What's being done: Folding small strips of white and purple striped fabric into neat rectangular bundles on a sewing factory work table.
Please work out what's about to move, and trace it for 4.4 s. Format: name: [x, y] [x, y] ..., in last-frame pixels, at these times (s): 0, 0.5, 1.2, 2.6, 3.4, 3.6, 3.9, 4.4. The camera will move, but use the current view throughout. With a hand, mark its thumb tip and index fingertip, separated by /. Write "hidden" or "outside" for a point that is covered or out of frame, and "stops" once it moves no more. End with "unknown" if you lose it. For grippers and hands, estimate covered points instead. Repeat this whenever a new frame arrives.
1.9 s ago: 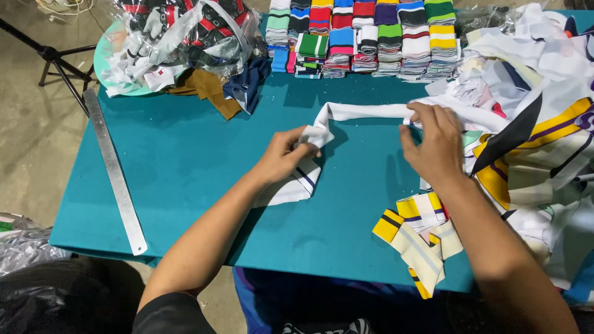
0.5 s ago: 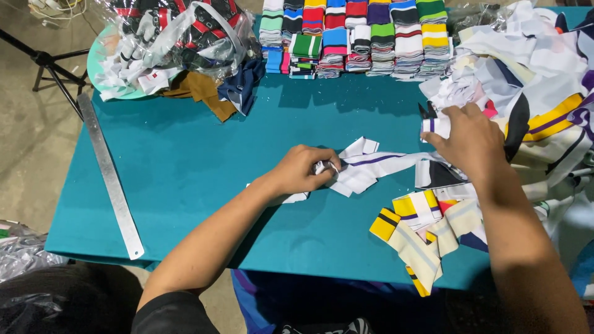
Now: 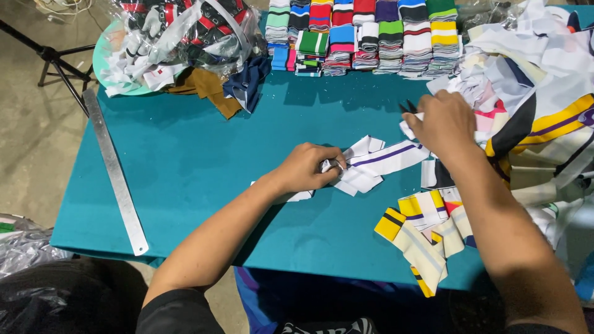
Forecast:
white fabric strip with dark purple stripe: [330, 168] [331, 167] [331, 147] [339, 109] [335, 118] [336, 119] [335, 136] [296, 131]
white fabric strip with bright purple stripe: [390, 158] [391, 155] [379, 159] [401, 152] [422, 150] stops
red and green thread snips: [410, 109] [397, 105] [413, 90] stops
left hand: [339, 165]/[339, 168] [339, 166]/[339, 167] [335, 145]/[341, 141] [309, 118]/[305, 127] [344, 124]/[371, 131] [341, 122]/[365, 125] [325, 119]/[329, 118] [238, 82]/[250, 71]
right hand: [411, 114]/[422, 112] [403, 113]/[405, 99] [394, 165]/[393, 150] [458, 87]/[461, 79] [330, 175]/[342, 169] [336, 156]/[344, 159] [337, 173]/[334, 162] [365, 184]/[364, 151]

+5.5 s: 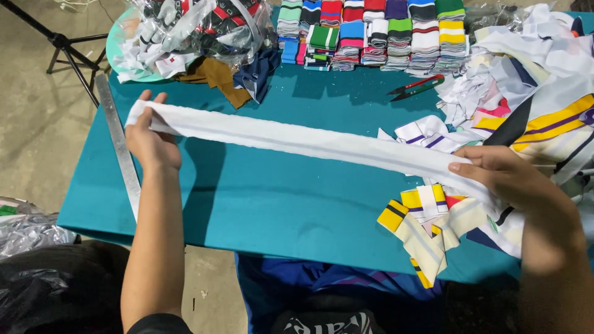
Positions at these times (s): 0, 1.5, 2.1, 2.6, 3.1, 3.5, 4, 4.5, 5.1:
white fabric strip with dark purple stripe: [302, 141] [339, 157] [306, 164] [332, 165] [338, 154] [345, 155] [337, 153] [329, 149] [337, 153]
left hand: [147, 109]/[150, 94] [330, 168]/[337, 158] [286, 161]/[281, 149] [334, 129]/[336, 132] [348, 152]/[337, 153] [338, 142]/[340, 141] [342, 152]/[344, 150] [339, 148]/[348, 148] [341, 157]/[347, 159]
right hand: [450, 167]/[446, 174] [354, 140]/[347, 146] [356, 159]/[360, 147] [358, 157]/[361, 159] [362, 145]/[359, 138] [365, 144]/[361, 137] [366, 144]/[363, 132] [370, 146]/[374, 115] [353, 155]/[353, 148]

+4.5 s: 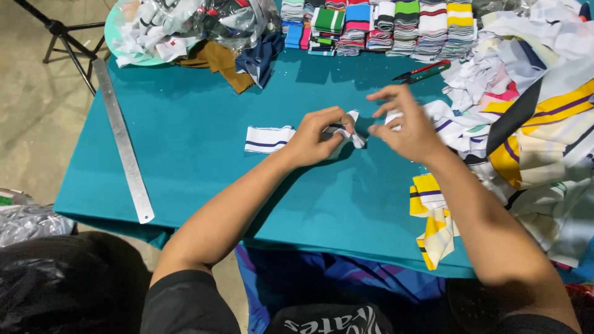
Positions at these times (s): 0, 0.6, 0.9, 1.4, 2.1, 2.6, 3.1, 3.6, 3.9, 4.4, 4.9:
white fabric strip with dark purple stripe: [332, 133] [340, 138] [339, 138] [342, 135] [338, 137] [349, 143] [357, 140] [345, 117] [356, 108] [349, 106] [345, 106]
left hand: [342, 132]/[352, 131] [344, 140]/[351, 141] [343, 139]/[350, 137] [350, 132]/[354, 130] [355, 128]/[362, 125] [361, 124]/[353, 126] [363, 133]/[364, 118] [358, 126]/[359, 104] [341, 107]/[328, 116] [309, 106]/[296, 116] [302, 103]/[293, 113]
right hand: [373, 130]/[378, 98] [356, 140]/[355, 134] [358, 135]/[356, 137] [372, 131]/[370, 130] [368, 122]/[365, 116] [362, 127]/[358, 131] [392, 136]/[390, 137] [394, 91]/[386, 104] [419, 84]/[409, 88] [425, 86]/[424, 72] [408, 94]/[402, 91]

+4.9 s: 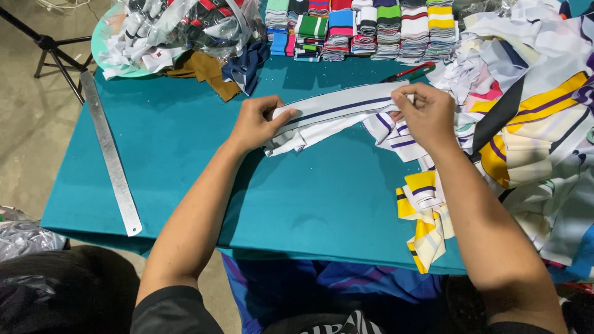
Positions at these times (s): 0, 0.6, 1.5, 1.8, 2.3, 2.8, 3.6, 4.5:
white fabric strip with dark purple stripe: [336, 111] [359, 104] [352, 99] [345, 101] [341, 103] [340, 104] [334, 102] [329, 105]
left hand: [293, 110]/[284, 120] [298, 122]/[290, 128] [286, 113]/[283, 109] [285, 112]/[281, 110] [286, 112]/[283, 110] [287, 112]/[283, 106] [283, 111]/[261, 112] [280, 112]/[263, 110]
right hand: [398, 98]/[392, 95] [451, 68]/[453, 83] [425, 86]/[419, 101] [413, 84]/[407, 101] [407, 90]/[401, 104] [400, 88]/[398, 97] [404, 91]/[399, 101] [398, 92]/[393, 99]

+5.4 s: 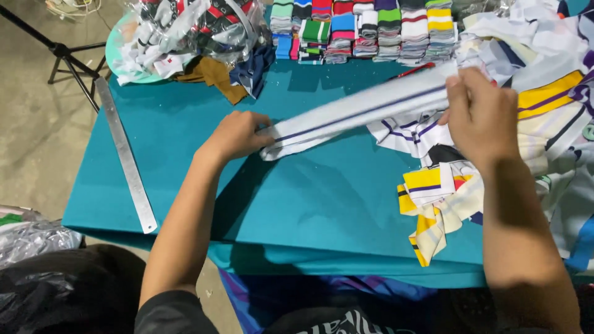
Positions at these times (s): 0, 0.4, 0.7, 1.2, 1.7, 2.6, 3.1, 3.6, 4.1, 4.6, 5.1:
white fabric strip with dark purple stripe: [357, 111] [351, 147] [353, 160] [348, 157] [282, 167] [283, 167] [279, 169] [277, 172] [293, 164] [334, 134] [337, 134]
left hand: [269, 141]/[272, 133] [259, 160]/[251, 156] [268, 166]/[262, 165] [261, 162]/[253, 154] [263, 164]/[257, 155] [267, 167]/[256, 163] [261, 170]/[255, 150] [270, 168]/[267, 166] [277, 157]/[275, 153] [308, 130]/[310, 125] [310, 136]/[315, 124]
right hand: [451, 78]/[455, 104] [449, 125]/[455, 114] [444, 147]/[447, 135] [438, 134]/[440, 127] [286, 158]/[287, 154] [285, 165]/[279, 157] [281, 164]/[279, 165] [279, 164]/[277, 159] [292, 167]/[275, 126] [354, 135]/[355, 128] [368, 137]/[359, 133]

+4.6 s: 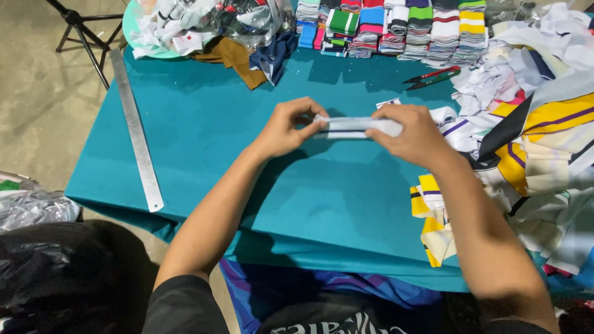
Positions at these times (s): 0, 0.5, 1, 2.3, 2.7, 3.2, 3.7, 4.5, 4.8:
left hand: [325, 122]/[328, 117] [325, 129]/[332, 117] [328, 133]/[324, 118] [325, 129]/[324, 121] [323, 122]/[328, 118] [322, 115]/[328, 109] [339, 128]/[337, 124] [324, 129]/[326, 113] [323, 130]/[323, 122]
right hand: [371, 131]/[372, 124] [382, 136]/[374, 131] [387, 134]/[378, 112] [371, 130]/[366, 120] [371, 131]/[367, 121] [369, 131]/[365, 120] [343, 135]/[340, 110] [352, 120]/[352, 119] [357, 123]/[350, 120]

